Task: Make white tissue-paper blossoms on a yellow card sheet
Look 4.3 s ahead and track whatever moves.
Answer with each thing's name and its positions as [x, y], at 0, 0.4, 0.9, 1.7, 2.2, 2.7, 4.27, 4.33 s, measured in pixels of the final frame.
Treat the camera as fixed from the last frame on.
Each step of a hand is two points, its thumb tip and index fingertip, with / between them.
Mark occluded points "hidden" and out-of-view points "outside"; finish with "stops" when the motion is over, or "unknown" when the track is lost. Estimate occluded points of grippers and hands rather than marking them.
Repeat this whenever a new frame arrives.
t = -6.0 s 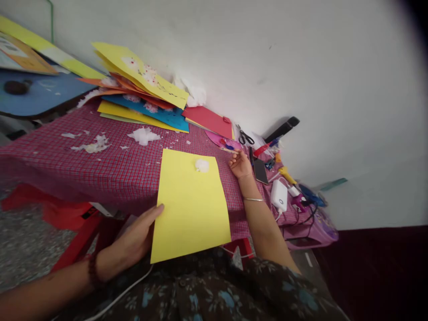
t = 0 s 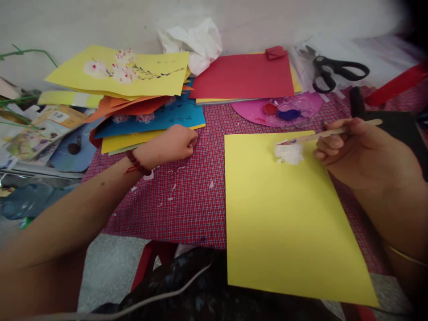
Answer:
left hand: [187, 147]/[188, 151] [184, 155]/[182, 159] [179, 153]/[177, 158] [186, 156]/[181, 162] [161, 148]/[160, 149] unknown
right hand: [342, 119]/[340, 125] [340, 123]/[335, 127] [340, 119]/[338, 129] [339, 120]/[336, 127] [339, 123]/[333, 128] [338, 123]/[334, 127] [337, 122]/[328, 133] [336, 123]/[329, 131]

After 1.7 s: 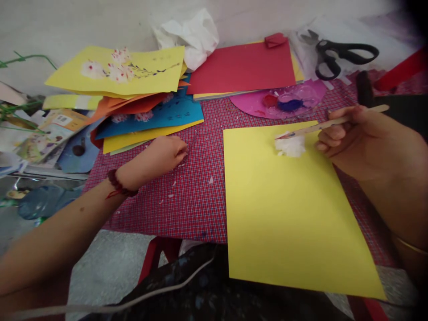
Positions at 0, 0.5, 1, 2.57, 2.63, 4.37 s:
left hand: [185, 153]/[181, 159] [160, 146]/[160, 147] unknown
right hand: [343, 107]/[339, 115] [343, 110]/[336, 116] [342, 110]/[337, 115] [341, 110]/[330, 122] [340, 111]/[331, 120] [349, 107]/[337, 119]

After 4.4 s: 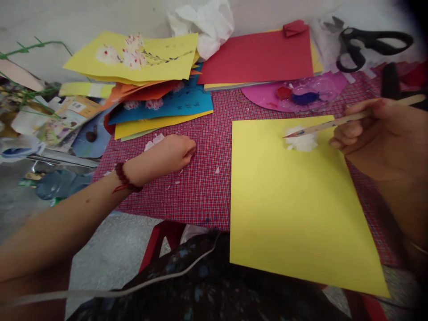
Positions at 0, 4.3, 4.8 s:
wooden paintbrush: [352, 118] [344, 124] [339, 126]
left hand: [190, 153]/[187, 159] [141, 174]/[138, 177] [119, 162]/[118, 167]
right hand: [371, 99]/[356, 111] [361, 112]/[347, 120] unknown

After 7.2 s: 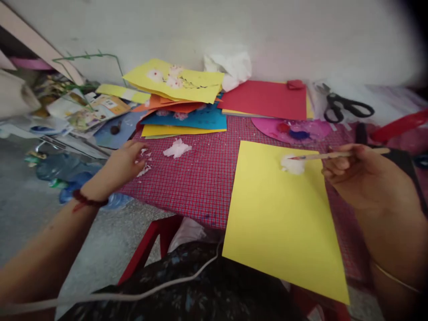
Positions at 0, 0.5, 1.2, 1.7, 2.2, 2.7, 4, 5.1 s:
yellow card sheet with a white tissue blossom: [281, 210] [281, 210] [270, 194] [254, 190] [264, 182] [265, 185] stops
wooden paintbrush: [336, 154] [373, 184] [367, 210] [377, 219] [374, 220] [373, 216] [384, 222] [241, 161]
torn piece of white tissue paper: [177, 148] [177, 148] [177, 148] [177, 148] [177, 148] [177, 148] [196, 152] [194, 150]
left hand: [149, 159]/[153, 155] [235, 180]/[239, 165] [243, 181]/[242, 185] [235, 171]/[233, 172] [238, 165]/[234, 164] [171, 161]/[174, 158] [177, 157]/[175, 161] [255, 156]/[249, 176]
right hand: [349, 147]/[344, 151] [414, 187]/[408, 186] [408, 213]/[383, 211] [413, 223]/[390, 221] [417, 228]/[392, 224] [406, 217]/[411, 225] [413, 228]/[399, 225] [349, 141]/[334, 141]

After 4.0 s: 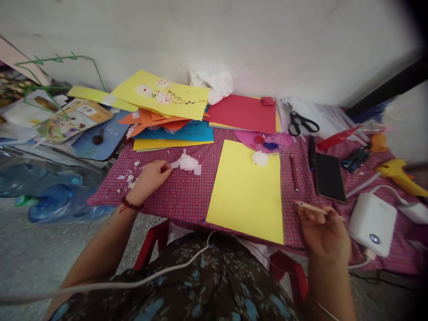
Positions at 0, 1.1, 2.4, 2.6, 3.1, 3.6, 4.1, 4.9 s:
wooden paintbrush: [318, 210] [227, 173] [233, 172] [231, 172] [239, 167] [112, 189] [106, 203] hidden
clear palette with red and blue paint: [267, 143] [267, 143] [366, 176] [403, 197] [307, 206] [200, 210] [162, 239] [294, 176]
left hand: [171, 170]/[169, 173] [238, 169]/[234, 184] [244, 178]/[235, 187] [242, 177]/[234, 186] [251, 180]/[249, 179] [137, 187]/[149, 195] [128, 204]/[136, 211] unknown
right hand: [331, 213]/[326, 211] [301, 153]/[293, 152] [398, 189]/[401, 192] outside [328, 204]/[331, 206] [211, 192]/[217, 192] [173, 212]/[179, 211] [318, 177]/[322, 180]

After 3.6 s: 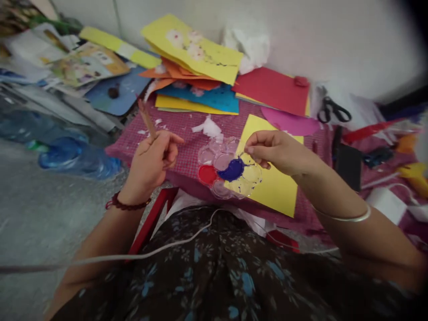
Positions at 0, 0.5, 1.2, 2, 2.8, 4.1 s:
wooden paintbrush: [150, 127] [137, 144] hidden hidden [209, 154] [225, 154]
clear palette with red and blue paint: [229, 168] [192, 185] [323, 154] [392, 153] [395, 155] [395, 155]
left hand: [173, 131]/[182, 143] [157, 150]/[164, 159] unknown
right hand: [242, 152]/[247, 153] [205, 163]/[211, 163] [349, 159]/[352, 162] [421, 167]/[418, 170] [332, 171]/[349, 156] [309, 160]/[309, 153]

